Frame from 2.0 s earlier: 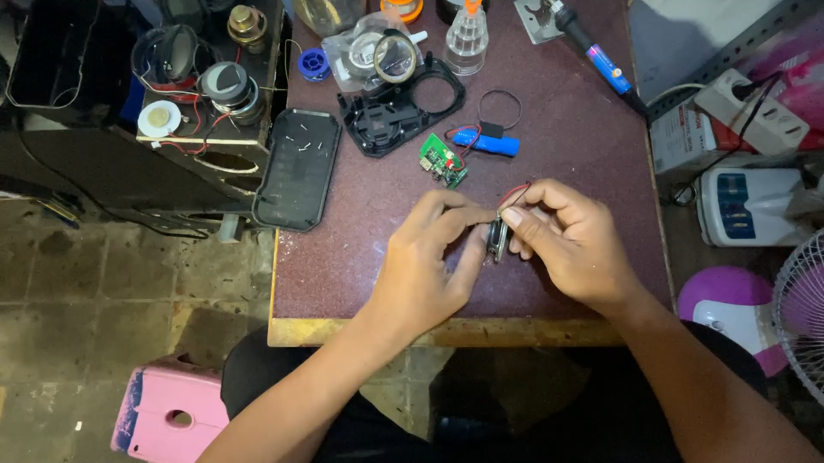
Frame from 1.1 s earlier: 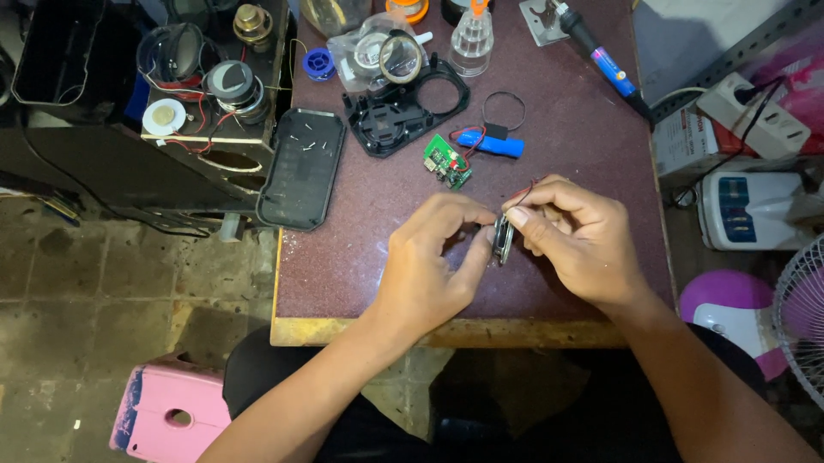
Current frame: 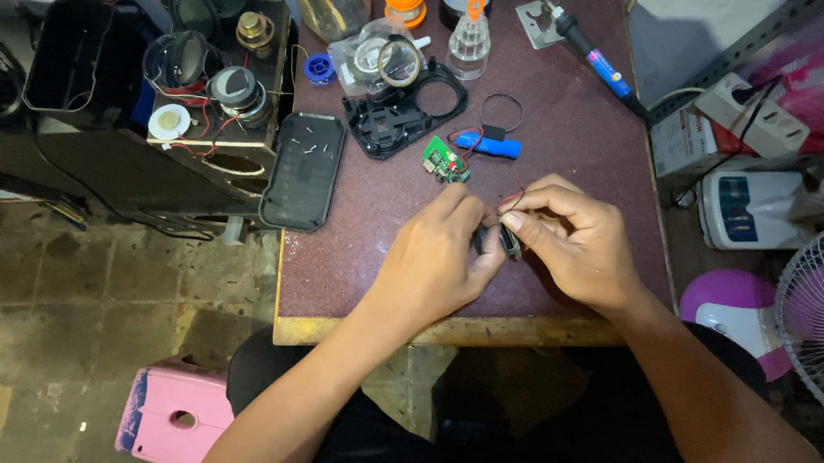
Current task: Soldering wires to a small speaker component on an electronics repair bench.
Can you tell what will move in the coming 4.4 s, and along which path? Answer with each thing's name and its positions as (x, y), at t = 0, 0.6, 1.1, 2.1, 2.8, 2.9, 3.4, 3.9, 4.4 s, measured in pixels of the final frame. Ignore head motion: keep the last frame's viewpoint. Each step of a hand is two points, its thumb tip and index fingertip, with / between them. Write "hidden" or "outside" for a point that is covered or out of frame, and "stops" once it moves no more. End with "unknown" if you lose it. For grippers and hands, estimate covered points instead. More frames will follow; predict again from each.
left hand: (492, 231)/(487, 227) (490, 229)/(484, 225) (492, 229)/(485, 225) (491, 229)/(495, 220) (499, 232)/(499, 220) (501, 233)/(499, 221) (498, 226)/(505, 220) stops
right hand: (511, 214)/(505, 211) (512, 230)/(511, 225) (510, 229)/(503, 228) (509, 215)/(505, 205) (508, 217)/(507, 206) (507, 219)/(508, 206) (513, 234)/(506, 204) (519, 246)/(513, 214) (519, 249)/(508, 219)

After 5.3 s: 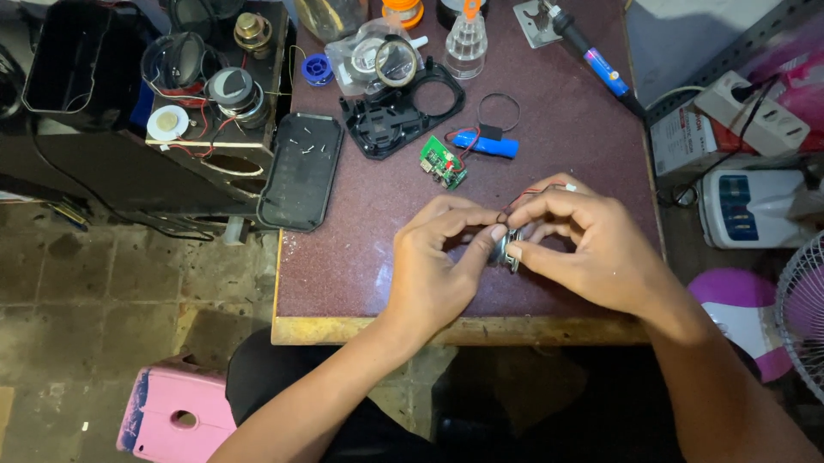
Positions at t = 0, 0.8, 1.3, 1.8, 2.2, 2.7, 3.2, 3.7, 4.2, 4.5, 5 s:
left hand: (498, 229)/(504, 219) (500, 229)/(502, 224) (505, 237)/(506, 228) (511, 245)/(507, 238) (514, 239)/(509, 227) (506, 235)/(508, 231) (506, 241)/(508, 234) (502, 236)/(506, 231) stops
right hand: (514, 253)/(509, 226) (519, 241)/(512, 230) (524, 240)/(520, 232) (531, 243)/(520, 232) (528, 242)/(521, 230) (528, 243)/(520, 228) (526, 242)/(518, 229) (527, 241)/(517, 235) (531, 241)/(526, 238) (529, 242)/(524, 237) (531, 237)/(524, 229)

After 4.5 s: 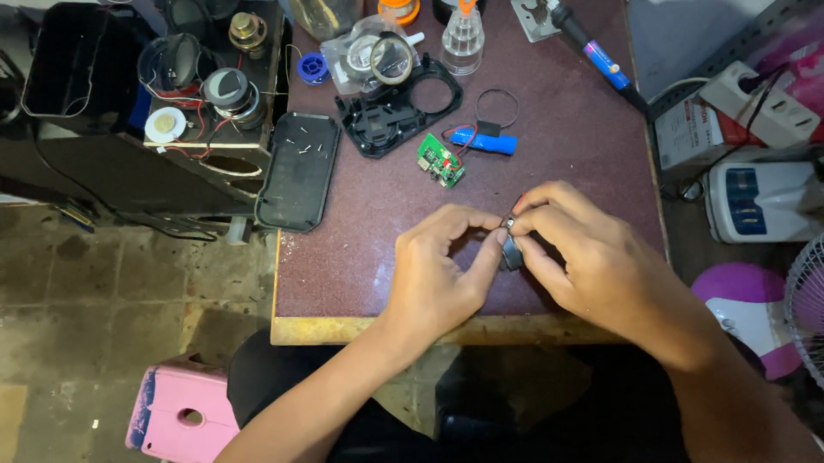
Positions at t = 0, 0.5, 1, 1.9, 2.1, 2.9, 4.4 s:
left hand: (497, 233)/(501, 228) (499, 233)/(501, 231) (499, 232)/(503, 228) (497, 233)/(502, 228) (499, 234)/(501, 229) (507, 234)/(504, 237) (514, 231)/(513, 234)
right hand: (527, 241)/(522, 236) (529, 236)/(521, 228) (532, 241)/(518, 233) (526, 240)/(538, 243) (523, 239)/(533, 243) (528, 244)/(529, 239) (540, 254)/(539, 244)

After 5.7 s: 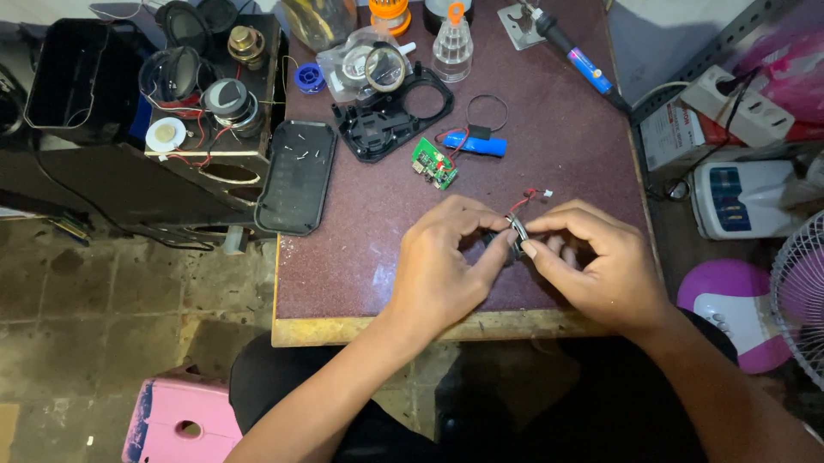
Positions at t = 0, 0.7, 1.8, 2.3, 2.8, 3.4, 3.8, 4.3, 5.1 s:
small round speaker with red and black lead wires: (516, 239) (509, 243) (535, 277) (529, 260) (531, 259) (529, 264) (528, 266) (526, 275) (534, 273)
left hand: (511, 232)/(509, 229) (502, 232)/(500, 227) (503, 248)/(513, 244) (499, 249)/(510, 241) (506, 257)/(511, 243) (503, 264)/(502, 259) (503, 266)/(498, 260) (500, 257)/(497, 261) (507, 270)/(506, 266)
right hand: (528, 245)/(526, 236) (516, 269)/(502, 209) (554, 286)/(519, 243) (530, 287)/(513, 228) (532, 284)/(515, 226) (534, 287)/(512, 233) (534, 290)/(509, 236) (534, 295)/(503, 246) (542, 296)/(509, 246)

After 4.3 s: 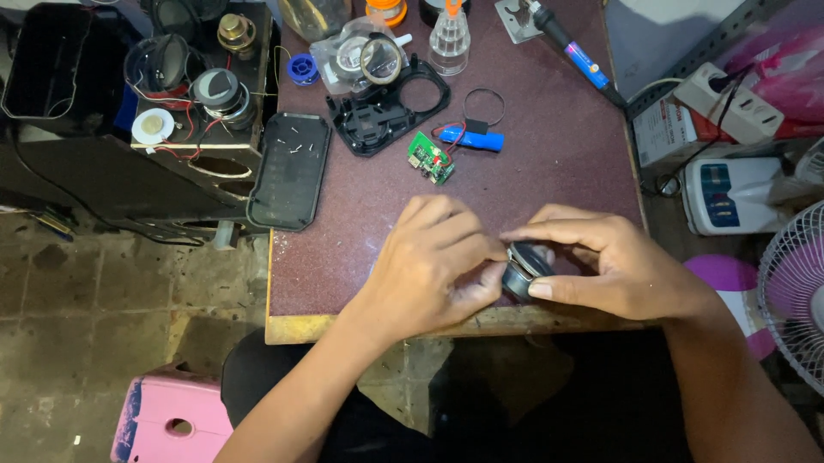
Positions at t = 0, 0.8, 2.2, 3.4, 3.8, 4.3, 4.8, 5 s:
small round speaker with red and black lead wires: (525, 270) (533, 268) (510, 250) (512, 245) (511, 244) (506, 229) (500, 223) (500, 220)
left hand: (500, 253)/(497, 257) (507, 265)/(505, 261) (489, 243)/(496, 239) (475, 228)/(483, 216) (473, 236)/(477, 208) (462, 238)/(464, 194) (462, 236)/(459, 181) (459, 232)/(453, 180)
right hand: (533, 290)/(501, 241) (540, 291)/(508, 241) (522, 266)/(492, 219) (519, 273)/(495, 214) (518, 272)/(497, 220) (509, 258)/(492, 200) (508, 255)/(488, 190) (508, 254)/(486, 188)

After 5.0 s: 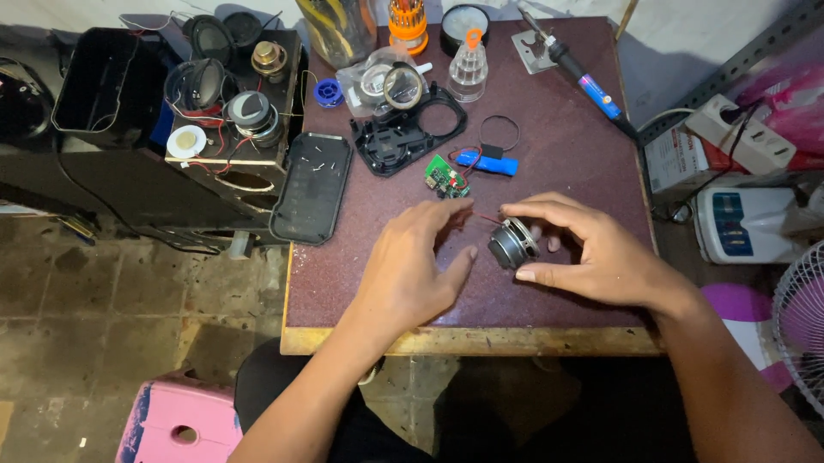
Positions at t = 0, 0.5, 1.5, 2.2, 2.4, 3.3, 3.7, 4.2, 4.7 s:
small round speaker with red and black lead wires: (512, 243) (510, 240) (513, 247) (495, 260) (492, 265) (499, 263) stops
left hand: (472, 253)/(469, 203) (471, 250)/(466, 198) (496, 276)/(490, 259) (488, 293)/(485, 248) (484, 298)/(485, 258) (497, 291)/(490, 249) (496, 292)/(491, 247) (490, 297)/(491, 244) (492, 290)/(488, 244)
right hand: (520, 276)/(500, 211) (520, 272)/(501, 208) (527, 263)/(513, 218) (516, 289)/(503, 235) stops

